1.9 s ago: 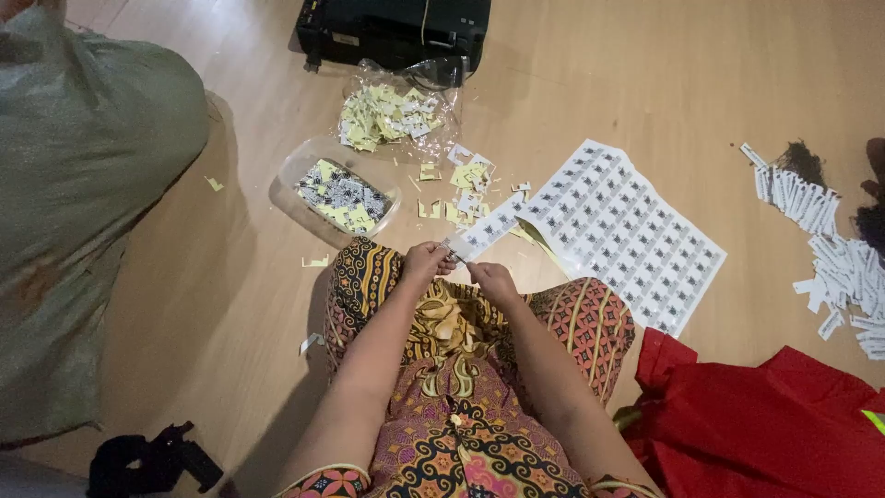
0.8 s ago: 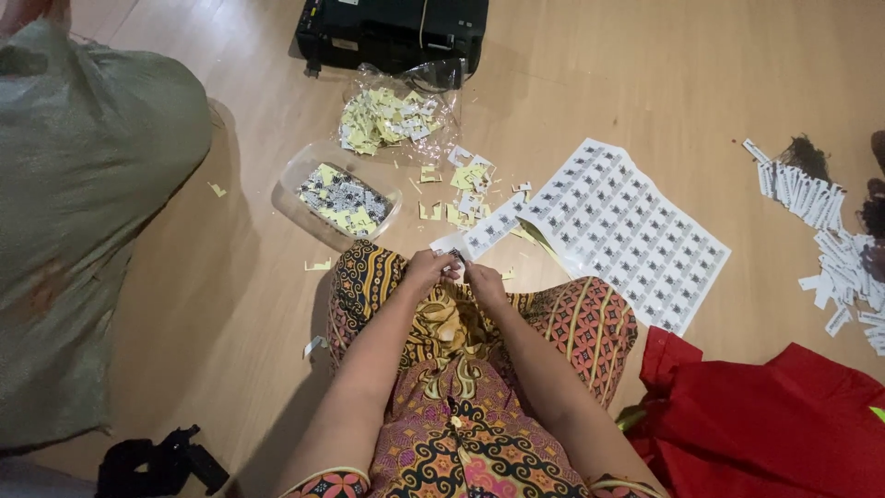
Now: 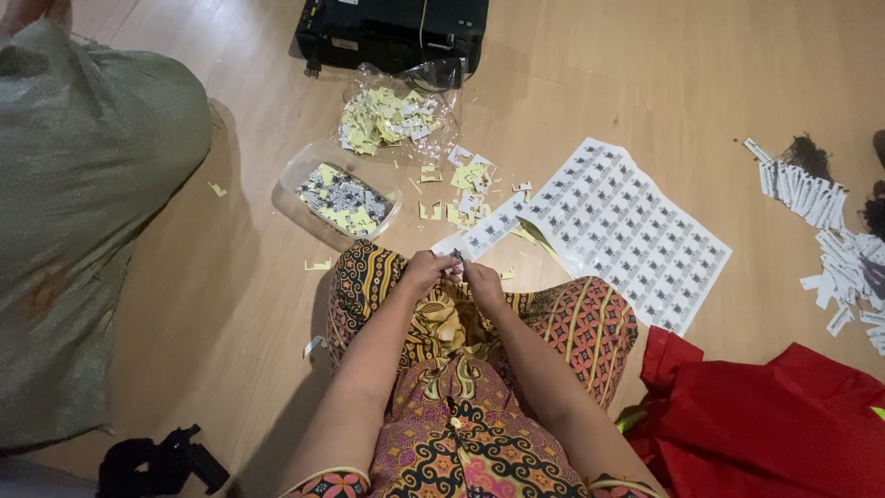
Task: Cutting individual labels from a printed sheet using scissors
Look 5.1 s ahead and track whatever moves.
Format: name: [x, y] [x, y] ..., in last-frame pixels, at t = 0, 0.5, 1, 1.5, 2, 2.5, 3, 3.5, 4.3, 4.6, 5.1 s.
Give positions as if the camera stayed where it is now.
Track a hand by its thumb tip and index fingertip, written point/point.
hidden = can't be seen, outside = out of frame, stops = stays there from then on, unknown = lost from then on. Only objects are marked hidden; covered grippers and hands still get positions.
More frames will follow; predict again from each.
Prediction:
small black scissors: [460, 260] [462, 262] [483, 248] [468, 243] [460, 244] [464, 244] [467, 245] [461, 253] [484, 242] [508, 246] [507, 256]
single printed label: [455, 257] [455, 259] [452, 259] [451, 263] [442, 252] [445, 252] [450, 257] [451, 268] [463, 272] [423, 243] hidden
left hand: [456, 260]/[454, 264] [455, 262]/[455, 265] [448, 253]/[449, 251] [451, 261]/[449, 263] [435, 241]/[435, 242] [434, 244]/[434, 247] [453, 264]/[444, 268] [449, 261]/[448, 260] [460, 265]/[457, 266] [421, 236]/[418, 234] [388, 229]/[353, 233]
right hand: [464, 263]/[462, 283] [465, 262]/[462, 281] [478, 252]/[473, 259] [457, 254]/[459, 260] [450, 255]/[449, 262] [453, 252]/[455, 259] [454, 251]/[456, 262] [450, 267]/[454, 273] [473, 248]/[476, 262] [496, 251]/[496, 257] [495, 265]/[498, 266]

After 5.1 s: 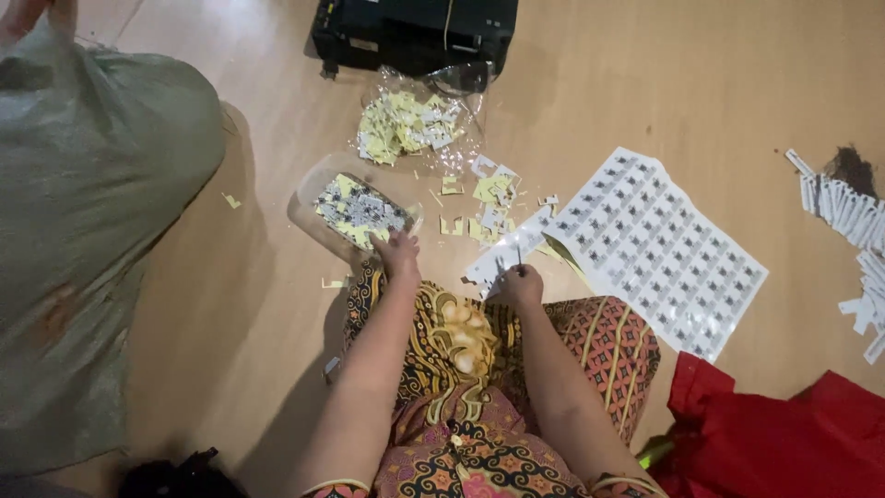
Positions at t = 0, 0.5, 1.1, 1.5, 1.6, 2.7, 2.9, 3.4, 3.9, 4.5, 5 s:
small black scissors: [520, 261] [504, 262] [558, 280] [537, 271] [530, 270] [501, 254] [511, 246] [492, 261] [509, 256] [465, 279] [468, 267]
strip of printed labels: [506, 249] [498, 256] [493, 244] [500, 240] [497, 234] [468, 206] [492, 227] [469, 274] [452, 264] [415, 255] [409, 254]
left hand: [399, 233]/[364, 236] [463, 267]/[466, 261] [462, 277]/[462, 261] [459, 267]/[450, 246] [457, 266]/[448, 251] [445, 249]/[445, 236] [452, 258]/[454, 247] [478, 286]/[461, 285] [466, 272]/[460, 270] [447, 249]/[449, 252] [436, 243]/[440, 248]
right hand: [508, 271]/[511, 271] [495, 264]/[496, 264] [550, 287]/[547, 286] [521, 276]/[516, 276] [512, 273]/[509, 274] [492, 263]/[494, 267] [495, 254]/[500, 254] [488, 275]/[488, 273] [498, 262]/[498, 266] [470, 278]/[462, 279] [464, 278]/[459, 280]

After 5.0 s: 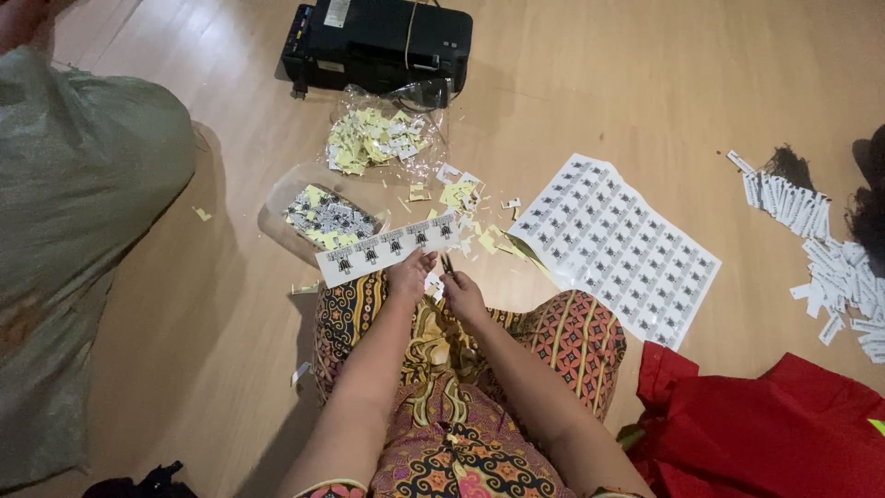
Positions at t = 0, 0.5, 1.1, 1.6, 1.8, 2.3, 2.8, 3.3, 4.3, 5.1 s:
small black scissors: [448, 267] [429, 276] [454, 266] [450, 267] [451, 266] [450, 268] [443, 263] [448, 257] stops
right hand: [445, 277]/[441, 280] [427, 285]/[429, 281] [452, 272]/[448, 265] [452, 271]/[448, 266] [453, 271]/[451, 271] [448, 276]/[445, 263] [445, 266]/[439, 259] [456, 263]/[445, 270] [452, 263]/[443, 277] [453, 264]/[444, 277]

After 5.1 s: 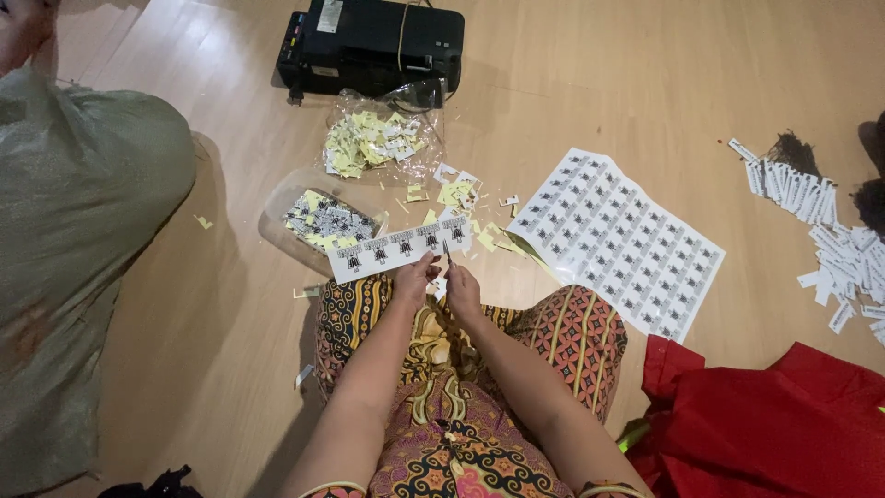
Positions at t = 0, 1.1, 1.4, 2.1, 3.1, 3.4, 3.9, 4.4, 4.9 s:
small black scissors: [449, 257] [453, 253] [457, 253] [465, 248] [457, 254] [457, 254] [461, 255] stops
strip of printed labels: [400, 248] [407, 253] [411, 253] [418, 256] [412, 256] [417, 253] [420, 255] stops
left hand: [430, 251]/[434, 258] [439, 257]/[441, 264] [442, 262]/[441, 269] [449, 272]/[442, 273] [443, 261]/[441, 269] [441, 260]/[438, 272] [441, 262]/[438, 274] [446, 263]/[444, 271] [448, 263]/[448, 268]
right hand: [453, 265]/[444, 278] [461, 263]/[452, 278] [463, 261]/[453, 275] [470, 255]/[461, 269] [458, 264]/[451, 280] [460, 264]/[452, 280] [465, 264]/[457, 279] [468, 265]/[461, 278] [463, 263]/[459, 266]

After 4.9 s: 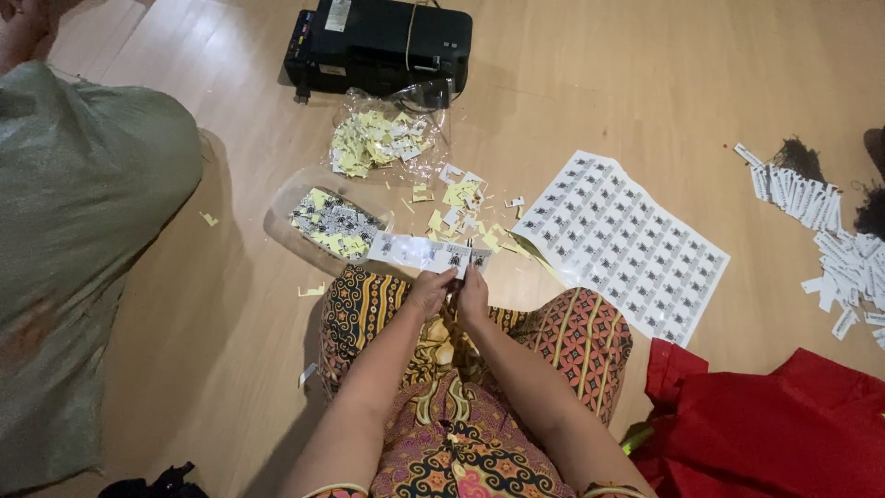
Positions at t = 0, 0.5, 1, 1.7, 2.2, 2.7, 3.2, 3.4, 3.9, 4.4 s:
small black scissors: [470, 257] [459, 263] [486, 250] [476, 268] [492, 253] [486, 253] [481, 257] [486, 255] [474, 258] [468, 263]
strip of printed labels: [429, 255] [399, 244] [421, 254] stops
single printed label: hidden hidden [466, 278] [462, 287] [470, 275] [467, 280] [459, 263] [458, 264] [445, 247] [445, 247]
left hand: [451, 263]/[451, 268] [453, 276]/[457, 266] [453, 270]/[455, 268] [457, 268]/[452, 260] [472, 282]/[466, 283] [460, 269]/[458, 271] [457, 269]/[455, 267] [462, 279]/[457, 273] [441, 256]/[431, 261] [442, 255]/[434, 257]
right hand: [466, 264]/[461, 266] [465, 266]/[455, 280] [477, 270]/[480, 269] [480, 284]/[478, 281] [484, 266]/[482, 269] [480, 269]/[480, 270] [479, 273]/[477, 273] [479, 271]/[480, 271] [484, 261]/[474, 277] [477, 264]/[471, 281]

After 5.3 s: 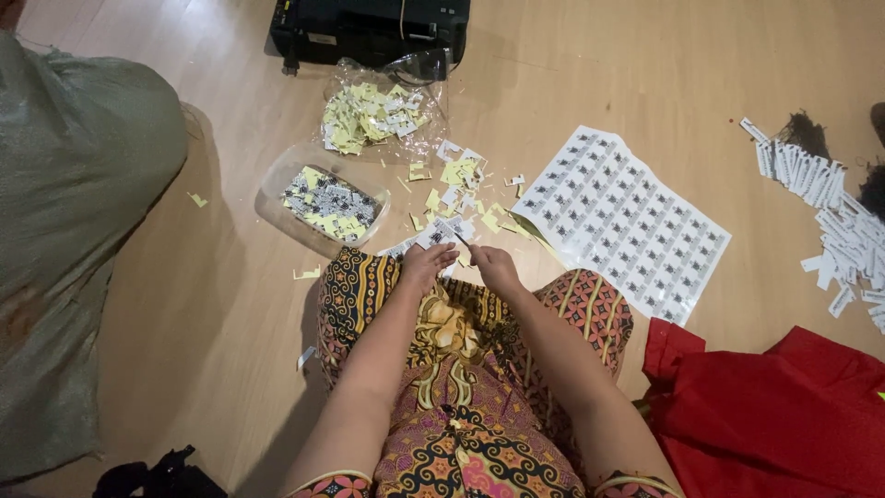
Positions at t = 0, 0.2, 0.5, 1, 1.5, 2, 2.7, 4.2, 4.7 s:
single printed label: [438, 235] [436, 232] [434, 232] [437, 234] [435, 246] [437, 248] [451, 254] [426, 232] [429, 235]
left hand: [445, 246]/[439, 243] [443, 241]/[436, 238] [443, 243]/[438, 241] [436, 238]/[426, 234] [446, 240]/[438, 233] [447, 243]/[440, 232] [457, 271]/[462, 250] [426, 237]/[418, 236] [435, 239]/[424, 236]
right hand: [473, 247]/[471, 266] [468, 254]/[463, 270] [465, 255]/[458, 268] [465, 253]/[462, 268] [464, 254]/[463, 270] [465, 252]/[457, 270] [456, 261]/[461, 259] [458, 255]/[451, 274] [460, 255]/[452, 273]

